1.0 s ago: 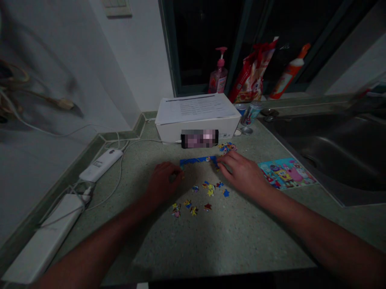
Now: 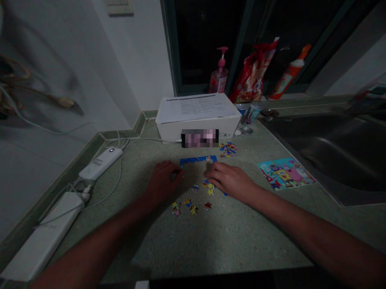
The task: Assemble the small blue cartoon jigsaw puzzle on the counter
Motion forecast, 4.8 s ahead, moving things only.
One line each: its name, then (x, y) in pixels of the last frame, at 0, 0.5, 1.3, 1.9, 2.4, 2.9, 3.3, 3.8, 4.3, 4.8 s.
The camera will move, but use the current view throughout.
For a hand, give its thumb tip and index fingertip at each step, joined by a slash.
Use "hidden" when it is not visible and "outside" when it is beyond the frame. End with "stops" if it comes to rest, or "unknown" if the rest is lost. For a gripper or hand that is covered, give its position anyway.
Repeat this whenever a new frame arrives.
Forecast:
yellow-green patterned puzzle piece: (176, 206) (176, 206) (176, 206) (176, 206) (176, 206) (178, 205) (180, 204) (182, 203) stops
left hand: (180, 173)/(181, 175) (180, 173)/(181, 175) (179, 173)/(180, 174) (179, 173)/(181, 174) (180, 174)/(181, 176) (171, 215)/(176, 209) (178, 213)/(179, 207) (185, 211)/(182, 205) (188, 208)/(181, 202) (184, 203)/(181, 203)
right hand: (210, 179)/(207, 178) (215, 179)/(212, 179) (215, 182)/(213, 181) (213, 180)/(213, 179) (214, 179)/(214, 179) (217, 175)/(215, 175) (220, 169)/(218, 170) (228, 159)/(225, 159) stops

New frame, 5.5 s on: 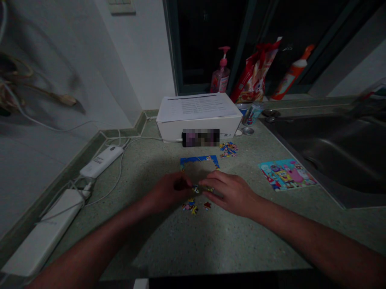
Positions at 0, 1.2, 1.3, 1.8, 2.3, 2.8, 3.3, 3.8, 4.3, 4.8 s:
yellow-green patterned puzzle piece: (195, 188) (199, 188) (199, 189) (195, 188) (197, 189) (198, 190) (199, 191) (202, 181) (217, 168) (218, 170)
left hand: (194, 191)/(190, 189) (196, 190)/(192, 187) (195, 190)/(192, 188) (191, 189)/(191, 187) (195, 202)/(196, 204) (192, 198)/(194, 198) (198, 189)/(194, 189) (197, 187)/(194, 186) (191, 182)/(190, 180) (190, 181)/(190, 181)
right hand: (205, 191)/(200, 185) (205, 190)/(202, 187) (204, 191)/(203, 187) (205, 190)/(202, 187) (211, 180)/(207, 179) (214, 175)/(210, 176) (203, 195)/(200, 189) (209, 183)/(205, 179) (223, 169)/(220, 166) (223, 173)/(220, 170)

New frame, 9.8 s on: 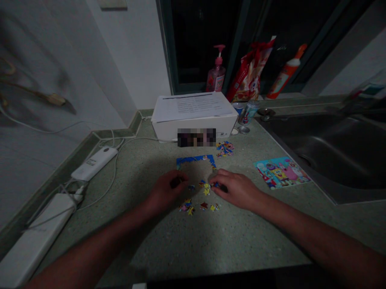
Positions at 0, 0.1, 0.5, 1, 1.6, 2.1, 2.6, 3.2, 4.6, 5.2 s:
yellow puzzle piece: (207, 191) (207, 191) (207, 191) (207, 193) (208, 193) (215, 172) stops
right hand: (215, 187)/(210, 185) (214, 188)/(209, 186) (213, 191)/(209, 189) (212, 195)/(208, 192) (213, 195)/(209, 192) (219, 175)/(216, 172) (219, 173)/(216, 170) stops

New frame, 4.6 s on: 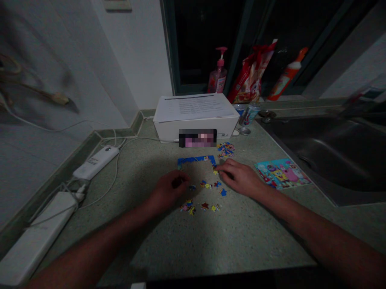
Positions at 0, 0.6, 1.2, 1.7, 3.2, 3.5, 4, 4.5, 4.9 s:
left hand: (189, 183)/(188, 182) (189, 183)/(188, 182) (187, 180)/(187, 179) (191, 177)/(194, 176) (209, 175)/(214, 168) stops

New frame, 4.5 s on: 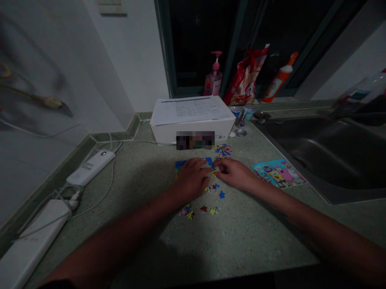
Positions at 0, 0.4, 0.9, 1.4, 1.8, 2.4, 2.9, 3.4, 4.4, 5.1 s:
left hand: (208, 178)/(212, 171) (207, 177)/(212, 172) (207, 177)/(212, 172) (208, 178)/(211, 172) (208, 178)/(212, 172) (207, 178)/(213, 172) (212, 183)/(215, 183) (211, 181)/(215, 181) (211, 180)/(215, 179) (210, 179)/(214, 175)
right hand: (217, 172)/(214, 168) (218, 173)/(215, 171) (220, 175)/(217, 177) (217, 173)/(213, 170) (217, 174)/(213, 169) (217, 173)/(214, 169) (217, 173)/(214, 169) (217, 171)/(213, 168) (216, 170)/(212, 166) (217, 170)/(210, 165)

